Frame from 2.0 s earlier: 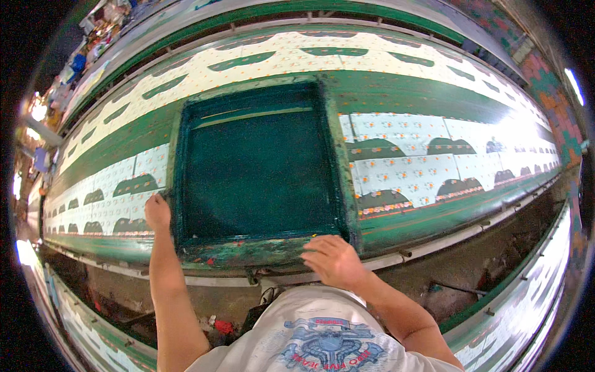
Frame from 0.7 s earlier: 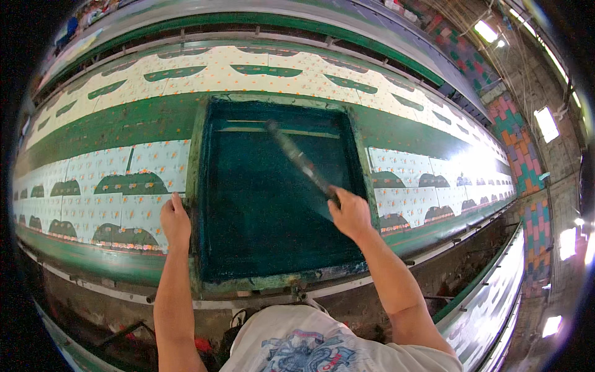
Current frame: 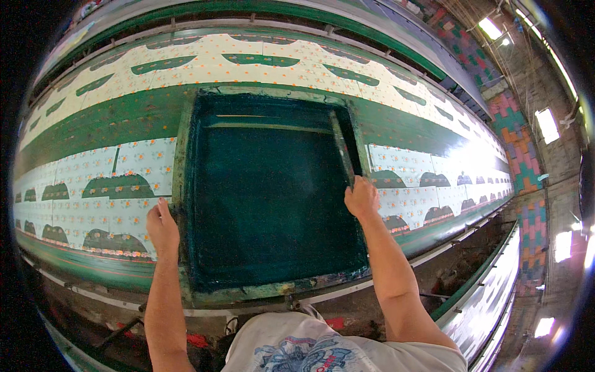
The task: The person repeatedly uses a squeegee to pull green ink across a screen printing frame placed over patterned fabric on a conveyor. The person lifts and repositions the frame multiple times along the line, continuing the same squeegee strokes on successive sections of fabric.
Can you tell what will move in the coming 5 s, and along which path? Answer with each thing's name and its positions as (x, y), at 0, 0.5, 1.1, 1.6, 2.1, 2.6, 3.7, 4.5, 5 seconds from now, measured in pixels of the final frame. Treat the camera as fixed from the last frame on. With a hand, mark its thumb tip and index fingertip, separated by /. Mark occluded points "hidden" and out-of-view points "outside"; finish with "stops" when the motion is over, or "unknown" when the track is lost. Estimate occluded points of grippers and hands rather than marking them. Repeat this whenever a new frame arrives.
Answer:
green screen printing frame: (271, 191) (269, 196) (275, 189) (284, 190) (282, 191) (322, 185) (438, 181) (442, 180) (408, 182)
long paint-stained squeegee: (350, 172) (282, 224) (274, 268) (436, 235) stops
left hand: (161, 199)/(164, 207) (152, 195)/(163, 200) (159, 196)/(160, 205) (149, 198)/(145, 206) (149, 198)/(150, 216) (148, 184)/(163, 195) (387, 184)/(360, 185) (397, 185)/(369, 185) (397, 187)/(369, 193)
right hand: (349, 187)/(355, 184) (295, 240)/(283, 226) (287, 295)/(283, 274) (376, 248)/(369, 244) (376, 250)/(373, 245) (406, 239)/(395, 237) (465, 212)/(460, 213) (465, 207)/(462, 213) (468, 166)/(460, 165)

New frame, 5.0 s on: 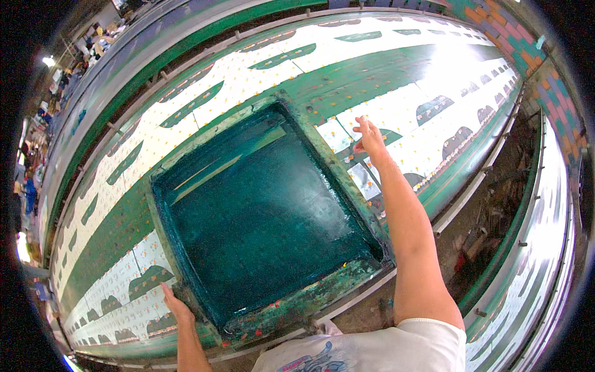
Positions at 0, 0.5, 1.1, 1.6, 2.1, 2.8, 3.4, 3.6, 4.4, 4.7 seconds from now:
green screen printing frame: (260, 214) (264, 212) (262, 214) (263, 218) (254, 224) (258, 221) (250, 221) stops
long paint-stained squeegee: (307, 298) (307, 298) (307, 298) (307, 298) (296, 289) (300, 290) (247, 211) (233, 180) (226, 165) (237, 177)
left hand: (160, 282)/(167, 284) (162, 284)/(166, 284) (162, 278)/(174, 276) (167, 277)/(174, 280) (171, 273)/(188, 280) (173, 268)/(182, 266) (172, 276)/(178, 273) (172, 278)/(177, 276) (171, 283)/(174, 281) (168, 281)/(179, 285)
right hand: (362, 115)/(356, 119) (365, 125)/(366, 130) (353, 133)/(339, 111) (330, 287)/(321, 280) (302, 300)/(285, 291) (307, 303)/(281, 297) (250, 217)/(229, 212) (234, 186)/(216, 182) (225, 167)/(218, 166) (234, 185)/(231, 180)

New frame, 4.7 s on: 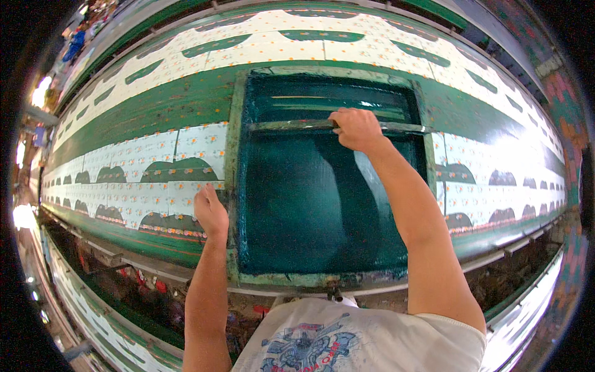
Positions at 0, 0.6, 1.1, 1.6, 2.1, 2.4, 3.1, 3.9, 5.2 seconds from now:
green screen printing frame: (330, 175) (330, 180) (337, 178) (340, 175) (340, 175) (340, 175) (340, 175) (344, 172) (470, 170)
long paint-stained squeegee: (339, 126) (338, 230) (340, 258) (342, 263) stops
left hand: (208, 185)/(214, 194) (205, 179)/(214, 187) (199, 172)/(202, 172) (154, 208)/(155, 203) (183, 267)/(178, 258) (192, 278)/(186, 270) (203, 220)/(201, 225) (207, 184)/(208, 193) (367, 159)/(348, 160)
right hand: (338, 132)/(337, 125) (339, 241)/(334, 231) (318, 276)/(327, 258) (465, 240)/(469, 240) (479, 223)/(476, 216) (480, 231)/(477, 226) (443, 253)/(444, 239) (443, 256)/(436, 249) (517, 221)/(510, 216)

